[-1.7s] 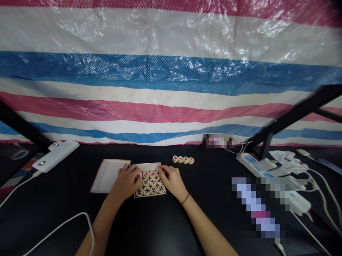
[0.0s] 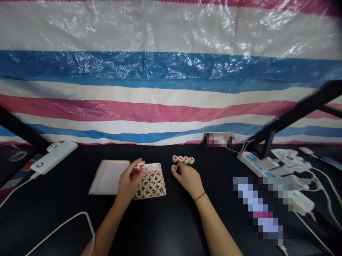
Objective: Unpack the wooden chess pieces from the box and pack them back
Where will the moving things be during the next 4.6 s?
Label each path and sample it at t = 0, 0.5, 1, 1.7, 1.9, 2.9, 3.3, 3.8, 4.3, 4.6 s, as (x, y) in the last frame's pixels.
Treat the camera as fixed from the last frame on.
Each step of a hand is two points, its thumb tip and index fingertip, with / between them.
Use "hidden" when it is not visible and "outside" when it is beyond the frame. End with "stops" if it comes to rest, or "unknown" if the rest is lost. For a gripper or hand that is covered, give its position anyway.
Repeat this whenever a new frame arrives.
round wooden piece, red character: (141, 166) (157, 177) (174, 166) stops
round wooden piece, red character: hidden hidden hidden hidden hidden hidden (153, 176) (184, 167) (182, 164) (182, 164)
round wooden piece, red character: hidden hidden hidden hidden hidden hidden (149, 174) (145, 171) (151, 173) (154, 181)
left hand: (144, 168)/(141, 161) (156, 181)/(159, 175) (150, 176)/(152, 166) (149, 176)/(152, 168) (149, 176)/(152, 168) (145, 175)/(145, 176) (150, 174)/(150, 171) (146, 172)/(148, 168) (152, 178)/(154, 171) (154, 184)/(158, 176)
right hand: (175, 170)/(177, 170) (157, 178)/(156, 175) (176, 168)/(175, 165) (176, 167)/(176, 167) (177, 168)/(176, 167) (157, 174)/(156, 171) (152, 182)/(153, 172) (185, 168)/(184, 164) (164, 180)/(165, 172) (156, 185)/(155, 179)

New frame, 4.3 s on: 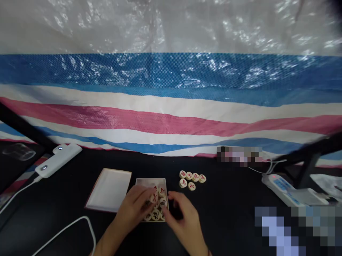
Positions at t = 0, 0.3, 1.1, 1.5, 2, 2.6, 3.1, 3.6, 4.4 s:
round wooden piece, red character: (153, 196) (156, 208) (193, 187) (193, 186) (191, 184) (190, 188) stops
left hand: (154, 201)/(157, 192) (156, 210)/(161, 201) (153, 199)/(156, 192) (152, 198)/(156, 194) (154, 200)/(157, 197) (151, 189)/(155, 183) (154, 193)/(155, 194) (154, 193)/(159, 189) (164, 203)/(165, 201)
right hand: (168, 206)/(169, 195) (158, 212)/(157, 206) (192, 190)/(191, 183) (194, 191)/(191, 186) (191, 190)/(190, 186) (185, 195)/(184, 184) (160, 206)/(159, 193) (160, 206)/(159, 194) (165, 210)/(162, 198)

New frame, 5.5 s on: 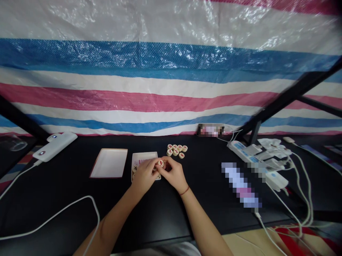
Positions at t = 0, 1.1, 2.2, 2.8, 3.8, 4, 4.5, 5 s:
round wooden piece, red character: (160, 164) (182, 153) stops
round wooden piece, red character: hidden hidden (155, 161) (155, 162) (149, 155) (153, 157) (167, 156) (188, 153)
left hand: (157, 167)/(161, 161) (154, 163)/(157, 158) (149, 160)/(150, 159) (154, 161)/(153, 164) (149, 157)/(150, 151) (154, 160)/(154, 154) (158, 166)/(158, 157) (157, 181)/(158, 166)
right hand: (158, 165)/(160, 160) (182, 154)/(182, 153) (163, 162)/(161, 156) (157, 166)/(157, 158) (189, 155)/(190, 151) (187, 154)/(186, 151) (171, 157)/(170, 155) (188, 155)/(187, 153)

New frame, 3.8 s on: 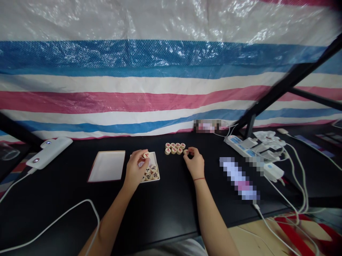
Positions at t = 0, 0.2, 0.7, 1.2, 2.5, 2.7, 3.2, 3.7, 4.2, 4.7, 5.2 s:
round wooden piece, red character: (146, 155) (151, 157) (165, 155) (185, 151) stops
left hand: (147, 157)/(147, 151) (151, 160)/(151, 154) (156, 166)/(155, 157) (156, 181)/(156, 166) (153, 173)/(152, 157) (141, 168)/(140, 165) (140, 168)/(140, 171) (141, 169)/(142, 169) (142, 171)/(141, 170) (140, 172)/(142, 173) (148, 167)/(147, 164)
right hand: (186, 153)/(188, 149) (184, 152)/(183, 149) (168, 156)/(167, 153) (186, 153)/(185, 150) (158, 159)/(157, 164) (159, 159)/(157, 164) (162, 162)/(157, 162) (161, 162)/(155, 162) (161, 162)/(156, 162) (161, 162)/(155, 162) (153, 170)/(151, 163)

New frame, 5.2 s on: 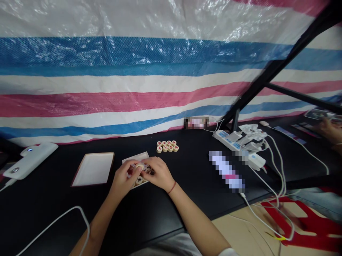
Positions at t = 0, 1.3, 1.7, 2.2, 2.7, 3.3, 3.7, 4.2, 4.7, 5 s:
round wooden piece, black character: (141, 166) (155, 161) hidden hidden hidden hidden hidden hidden hidden hidden
round wooden piece, black character: (137, 166) (155, 158) (159, 159) (159, 157) stops
round wooden piece, black character: hidden hidden hidden hidden hidden hidden (139, 168) (169, 155) (166, 158) hidden
round wooden piece, black character: hidden hidden hidden hidden hidden hidden (136, 168) (130, 163) (142, 170) (165, 152)
left hand: (138, 167)/(138, 165) (146, 177)/(143, 161) (145, 184)/(146, 166) (144, 183)/(145, 167) (140, 175)/(139, 163) (136, 171)/(136, 173) (135, 168)/(136, 166) (131, 165)/(133, 160) (142, 172)/(143, 167) (144, 173)/(143, 161)
right hand: (143, 170)/(141, 163) (153, 162)/(151, 158) (160, 161)/(157, 157) (160, 158)/(161, 156) (156, 157)/(155, 154) (146, 160)/(146, 166) (137, 172)/(137, 166) (168, 156)/(169, 154) (140, 174)/(142, 168) (164, 157)/(163, 153)

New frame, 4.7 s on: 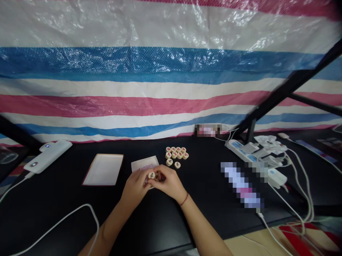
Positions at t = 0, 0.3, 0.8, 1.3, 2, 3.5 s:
round wooden piece, black character: (152, 175) (176, 159) (177, 164) stops
round wooden piece, black character: (152, 175) (152, 175) (152, 175) (152, 175) hidden (144, 170)
left hand: (151, 178)/(153, 172) (154, 178)/(153, 166) (153, 179)/(154, 172) (152, 179)/(154, 173) (157, 181)/(153, 172) (147, 171)/(150, 166)
right hand: (150, 179)/(152, 173) (175, 164)/(174, 159) (178, 166)/(176, 161) (177, 165)/(175, 159) (161, 171)/(158, 167) (183, 164)/(184, 163)

